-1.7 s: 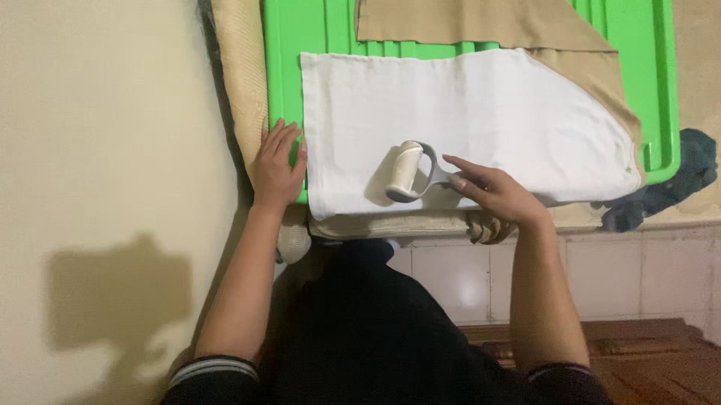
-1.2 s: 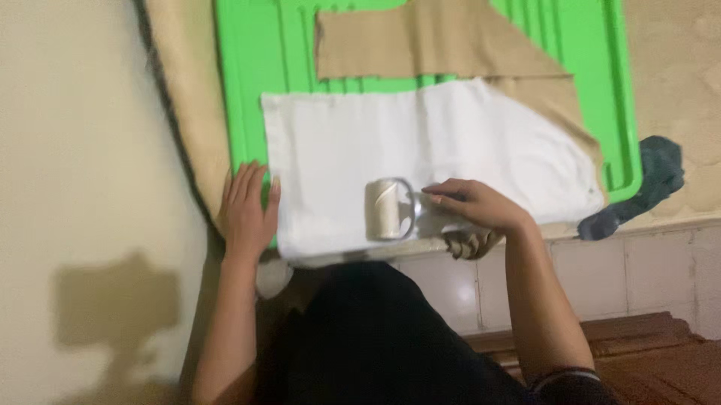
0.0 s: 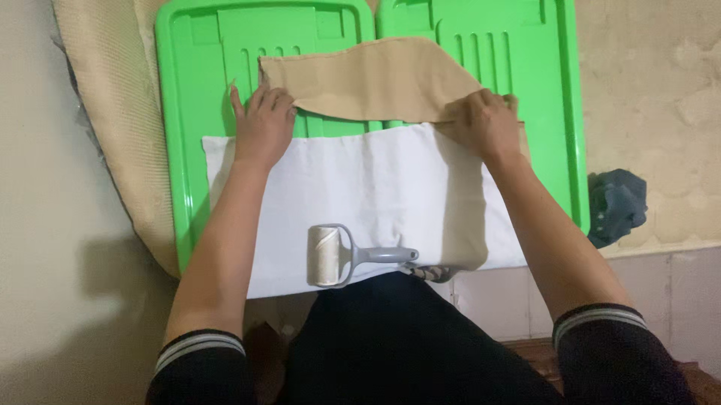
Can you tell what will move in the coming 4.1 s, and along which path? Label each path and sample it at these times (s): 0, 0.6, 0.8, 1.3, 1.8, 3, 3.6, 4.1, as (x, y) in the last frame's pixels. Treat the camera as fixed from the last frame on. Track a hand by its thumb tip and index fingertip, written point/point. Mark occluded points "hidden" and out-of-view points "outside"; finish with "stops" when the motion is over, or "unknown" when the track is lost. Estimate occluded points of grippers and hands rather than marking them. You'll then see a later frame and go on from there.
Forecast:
white shirt with tan sleeves: (372, 166) (385, 170) (388, 171) (385, 191) (385, 189) (384, 189) (384, 193) (376, 195)
left hand: (291, 109)/(289, 99) (302, 79)/(294, 79) (296, 85)/(292, 86) (299, 155)/(278, 144) (269, 143)/(263, 129) (280, 154)/(268, 139) (448, 145)/(438, 119) (445, 186)/(440, 157)
right hand: (462, 107)/(468, 106) (487, 87)/(487, 77) (524, 99)/(515, 99) (470, 155)/(468, 139) (475, 123)/(482, 124) (481, 120)/(489, 113) (479, 124)/(483, 116) (477, 160)/(474, 158)

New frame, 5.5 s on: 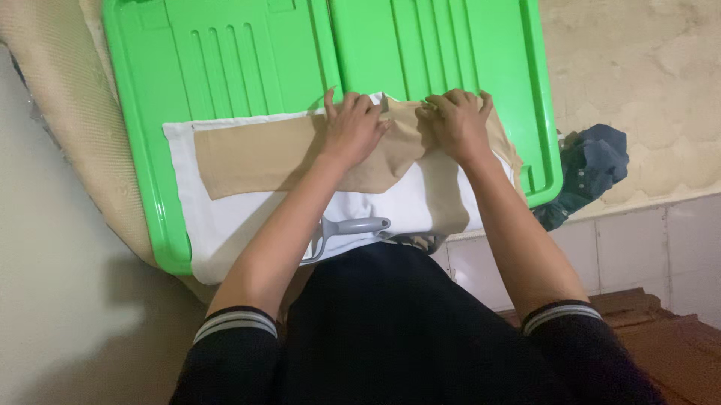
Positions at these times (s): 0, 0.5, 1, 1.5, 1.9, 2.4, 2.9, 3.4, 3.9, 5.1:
lint roller with gray handle: (324, 230) (324, 230) (324, 230) (324, 230) (324, 230) (324, 230) (348, 193) (448, 122) (451, 125) (425, 142)
white shirt with tan sleeves: (347, 182) (347, 180) (322, 196) stops
left hand: (385, 124)/(378, 110) (377, 103)/(377, 85) (290, 147)/(267, 118) (259, 152)/(225, 120) (282, 169)/(260, 136) (235, 177)/(196, 149) (293, 163)/(284, 132) (408, 198)/(407, 161) (406, 196)/(404, 158) (382, 196)/(384, 165)
right hand: (428, 114)/(432, 103) (440, 101)/(445, 100) (384, 142)/(393, 107) (405, 125)/(422, 94) (336, 158)/(337, 125) (351, 209)/(351, 177) (375, 216)/(387, 206) (451, 145)/(456, 127) (453, 144)/(454, 128) (424, 170)/(433, 149)

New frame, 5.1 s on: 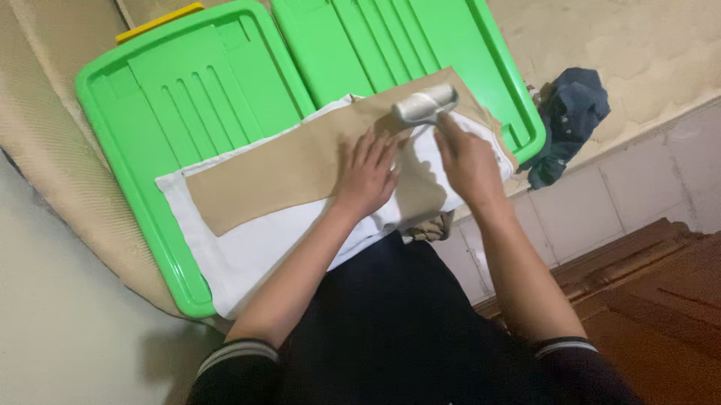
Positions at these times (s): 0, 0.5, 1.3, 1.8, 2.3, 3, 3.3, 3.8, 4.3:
lint roller with gray handle: (430, 110) (427, 114) (420, 85) (426, 100) (435, 127) (435, 128) (404, 130) (409, 143) (392, 112)
left hand: (399, 174)/(395, 144) (392, 182)/(393, 159) (394, 181)/(392, 162) (394, 182)/(394, 157) (395, 182)/(395, 157) (374, 169)/(362, 140) (374, 169)/(356, 135) stops
right hand: (437, 135)/(441, 113) (431, 136)/(432, 120) (423, 107)/(426, 90) (429, 124)/(431, 106) (440, 151)/(441, 129) (439, 153)/(439, 131) (409, 163)/(412, 134) (416, 174)/(416, 145) (399, 142)/(402, 118)

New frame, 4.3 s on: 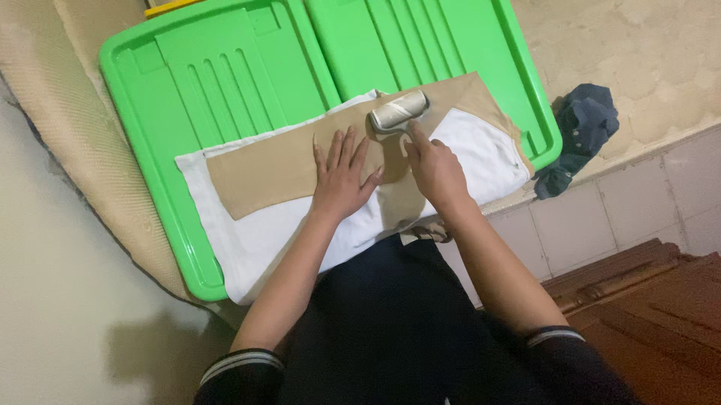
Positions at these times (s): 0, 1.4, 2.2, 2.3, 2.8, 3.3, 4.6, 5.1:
lint roller with gray handle: (402, 116) (421, 157) (422, 159) (422, 164) (393, 171) (383, 167) (362, 115) (360, 114)
left hand: (381, 173)/(364, 138) (379, 175)/(365, 139) (381, 173)/(366, 138) (380, 174)/(365, 137) (343, 170)/(326, 141) (341, 175)/(322, 145) (336, 173)/(325, 151) (336, 180)/(326, 151)
right hand: (407, 145)/(412, 122) (427, 182)/(426, 161) (426, 189)/(430, 162) (425, 195)/(429, 168) (403, 199)/(403, 173) (388, 197)/(389, 170) (366, 143)/(365, 123) (363, 144)/(362, 120)

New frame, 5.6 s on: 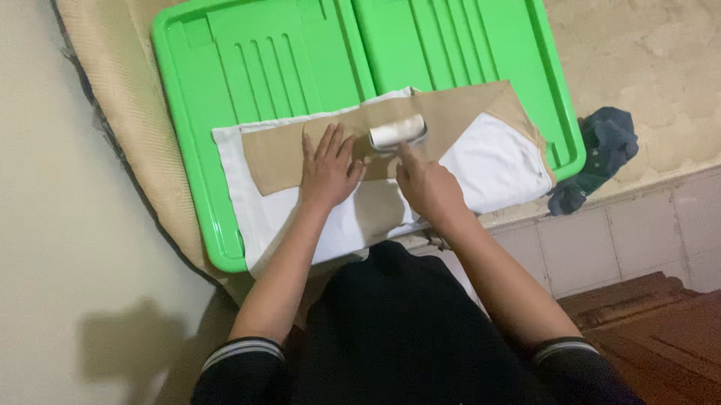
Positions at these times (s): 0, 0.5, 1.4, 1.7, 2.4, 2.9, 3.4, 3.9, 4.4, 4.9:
lint roller with gray handle: (400, 137) (407, 169) (393, 179) (383, 167) (350, 153) (359, 144) (375, 137) (347, 116) (367, 112) (366, 114)
left hand: (360, 163)/(350, 139) (358, 156)/(349, 135) (345, 152)/(342, 130) (332, 148)/(325, 126) (318, 155)/(304, 128) (320, 153)/(305, 125) (321, 147)/(307, 123) stops
right hand: (401, 169)/(403, 142) (405, 197)/(406, 173) (397, 214)/(396, 182) (400, 189)/(405, 158) (379, 144)/(368, 135) (386, 131)/(379, 126) (403, 127)/(393, 121) (375, 109)/(364, 101) (395, 107)/(381, 98) (393, 109)/(382, 101)

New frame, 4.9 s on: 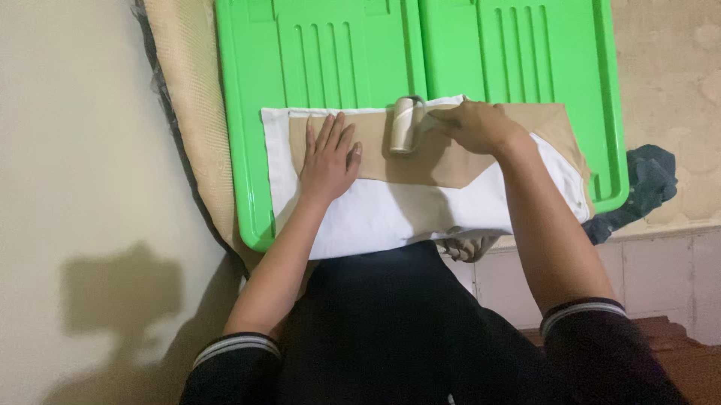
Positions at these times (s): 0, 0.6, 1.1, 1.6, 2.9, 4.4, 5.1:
lint roller with gray handle: (411, 125) (389, 156) (382, 171) (378, 140) (377, 143) (349, 165) (351, 154)
left hand: (357, 148)/(350, 125) (342, 146)/(348, 126) (331, 163)/(324, 133) (332, 166)/(324, 136) (328, 162)/(323, 135) (311, 166)/(308, 132) (314, 162)/(309, 136)
right hand: (440, 125)/(429, 115) (395, 178)/(394, 158) (385, 194)/(387, 177) (381, 162)/(383, 149) (380, 161)/(379, 151) (350, 191)/(352, 169) (350, 182)/(356, 160)

